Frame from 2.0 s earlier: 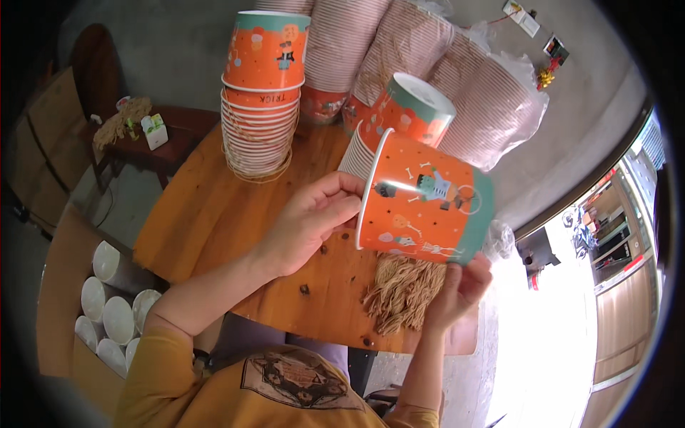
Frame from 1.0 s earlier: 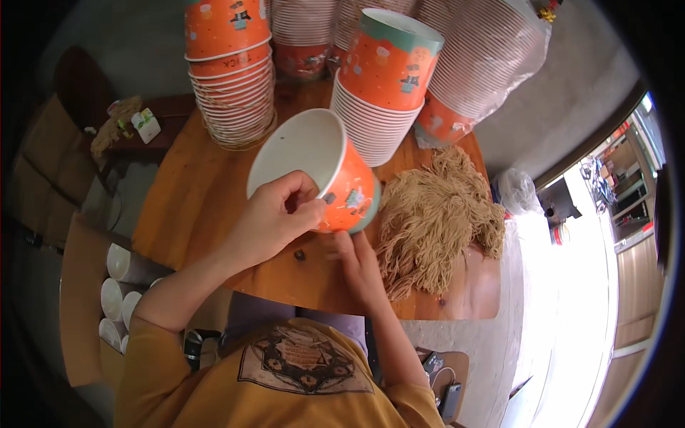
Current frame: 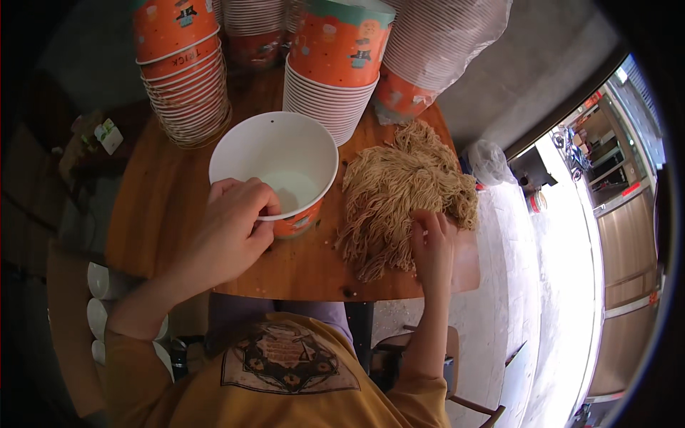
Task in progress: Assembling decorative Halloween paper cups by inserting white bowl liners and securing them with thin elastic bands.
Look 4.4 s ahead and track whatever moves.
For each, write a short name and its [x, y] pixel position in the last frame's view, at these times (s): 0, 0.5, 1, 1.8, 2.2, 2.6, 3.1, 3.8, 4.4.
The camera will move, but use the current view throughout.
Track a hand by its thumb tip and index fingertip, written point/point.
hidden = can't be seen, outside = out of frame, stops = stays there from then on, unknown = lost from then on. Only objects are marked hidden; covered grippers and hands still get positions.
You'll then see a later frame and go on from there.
orange Halloween paper bucket with white interior: [276, 172] [273, 166] [273, 166] [270, 167] [270, 167] [270, 167] [256, 171] stops
thin tan twine string: hidden hidden hidden [354, 223] [349, 243] [357, 238] [360, 236] [361, 234] [353, 233]
left hand: [269, 223]/[267, 214] [270, 220]/[274, 208] [276, 222]/[278, 205] [315, 262]/[322, 243] [274, 254]/[271, 260] [255, 216]/[250, 207] [273, 224]/[282, 204] [274, 222]/[274, 209] [278, 218]/[287, 198]
right hand: [414, 225]/[414, 221] [416, 221]/[415, 218] [414, 225]/[413, 222] [329, 257]/[326, 245] [289, 266]/[292, 254] [296, 246]/[302, 249] [301, 231]/[308, 233] [295, 225]/[304, 226] [296, 215]/[303, 218]

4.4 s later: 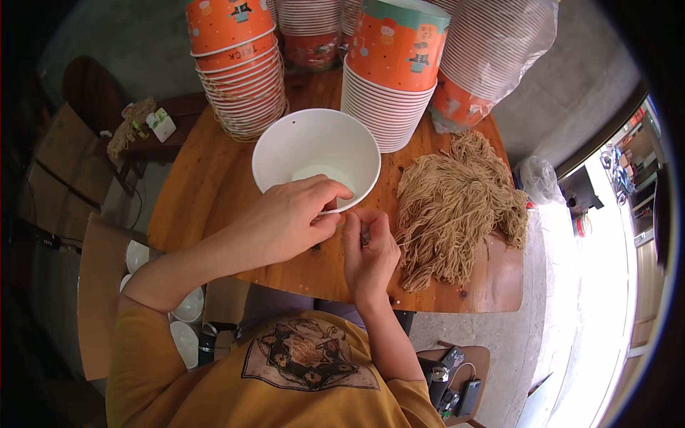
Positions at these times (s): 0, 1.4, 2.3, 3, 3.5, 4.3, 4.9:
orange Halloween paper bucket with white interior: [317, 167] [305, 164] [248, 187] [265, 186] [271, 185] [273, 182] [276, 180]
thin tan twine string: [405, 240] [418, 217] [316, 196] [330, 188] [317, 213] [332, 199] [330, 199]
left hand: [332, 217]/[343, 197] [334, 188]/[328, 187] [296, 197]/[303, 192] [327, 202]/[329, 215] [328, 195]/[337, 197] [322, 204]/[333, 179] [321, 208]/[328, 193]
right hand: [349, 216]/[357, 219] [344, 198]/[344, 198] [319, 203]/[317, 193] [349, 184]/[343, 178] [325, 215]/[335, 214] [339, 203]/[346, 198] [336, 202]/[344, 200]

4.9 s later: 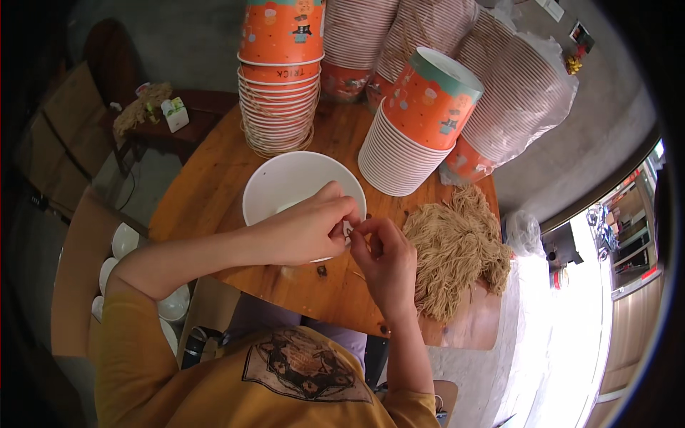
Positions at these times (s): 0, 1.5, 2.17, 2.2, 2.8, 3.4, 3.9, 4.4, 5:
thin tan twine string: [351, 233] [351, 237] [357, 236] [356, 236] [360, 236] [360, 237] [359, 236] [362, 242] [357, 246]
right hand: [356, 237]/[363, 236] [350, 244]/[360, 241] [366, 244]/[370, 236] [367, 245]/[369, 237] [361, 239]/[362, 234] [364, 241]/[371, 234] [365, 240]/[366, 237] [363, 250]/[369, 239] [361, 263]/[369, 260]

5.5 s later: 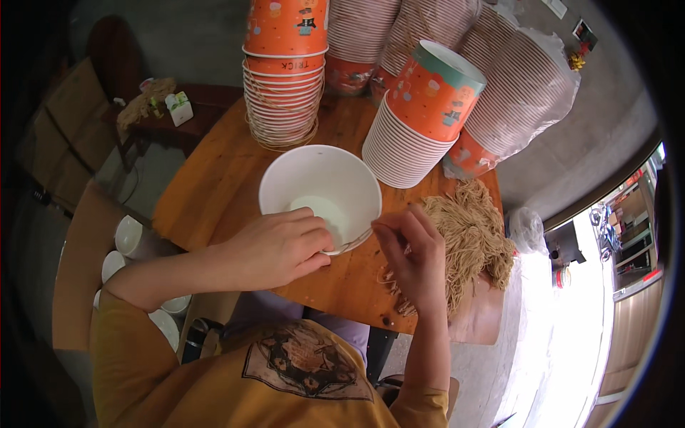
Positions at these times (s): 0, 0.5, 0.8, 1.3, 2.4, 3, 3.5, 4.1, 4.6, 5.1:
orange Halloween paper bucket with white interior: [320, 201] [341, 207] [342, 207] [340, 205] [342, 201] [339, 199] [340, 196] [350, 200] [345, 207] [318, 196]
thin tan twine string: [359, 239] [333, 210] [333, 212] [335, 226] [337, 213] [333, 205] [335, 205] [338, 218] [346, 193] [356, 181]
left hand: [324, 263]/[328, 245] [316, 243]/[310, 236] [324, 229]/[316, 225] [325, 236]/[314, 233] [328, 226]/[317, 226] [315, 230]/[306, 230] [316, 245]/[319, 234] [310, 250]/[312, 233] [282, 233]/[295, 227] [275, 161]/[286, 162]
right hand: [381, 230]/[385, 227] [346, 201]/[352, 204] [347, 199]/[354, 203] [346, 232]/[345, 221] [347, 204]/[350, 203] [345, 192]/[352, 194] [343, 192]/[351, 195] [344, 209]/[353, 209] [374, 182]/[365, 184] [451, 194]/[443, 187]

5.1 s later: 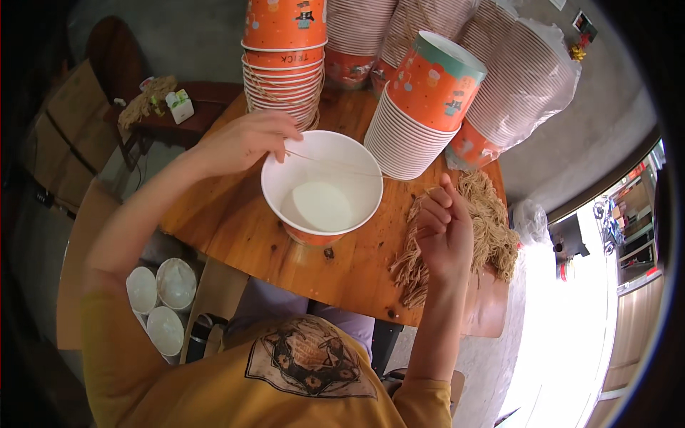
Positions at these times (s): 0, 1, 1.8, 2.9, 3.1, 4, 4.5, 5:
thin tan twine string: [359, 172] [359, 176] [344, 181] [345, 182] [345, 179] [352, 183] [323, 172] [320, 169]
left hand: [278, 153]/[289, 154] [383, 225]/[362, 227] [323, 229]/[337, 209] [336, 212]/[333, 215] [333, 207]/[328, 207] [350, 202]/[353, 201] [365, 219]/[360, 223] [368, 211]/[363, 217]
right hand: [453, 184]/[446, 177] [378, 235]/[381, 211] [347, 235]/[354, 233] [343, 226]/[350, 229] [348, 226]/[356, 224] [373, 210]/[377, 211] [369, 201]/[372, 200] [376, 218]/[380, 215]

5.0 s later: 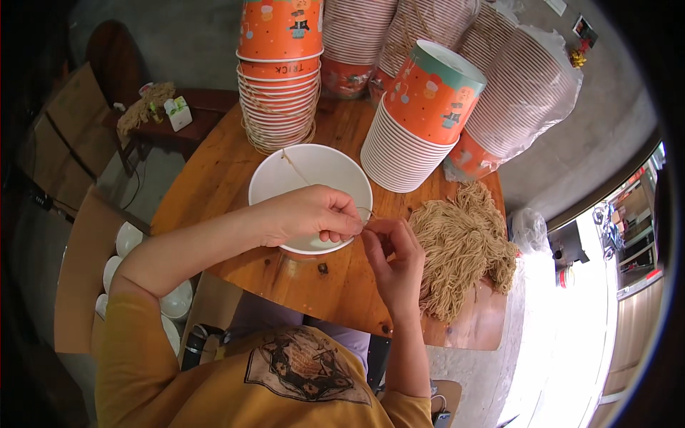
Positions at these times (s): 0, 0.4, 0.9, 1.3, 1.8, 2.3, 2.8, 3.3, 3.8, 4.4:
left hand: [360, 228]/[355, 233] [360, 228]/[361, 229] [353, 234]/[360, 222] [350, 236]/[354, 227] [349, 235]/[348, 229] [348, 240]/[350, 234] [350, 238]/[349, 235] [351, 237]/[352, 232] [350, 234]/[352, 218] [354, 238]/[356, 215]
right hand: [368, 234]/[373, 232] [344, 244]/[356, 243] [363, 238]/[369, 236] [360, 237]/[367, 234] [358, 234]/[364, 234] [355, 243]/[365, 240] [358, 245]/[367, 244] [354, 248]/[366, 243] [364, 240]/[369, 243] [364, 247]/[375, 243]

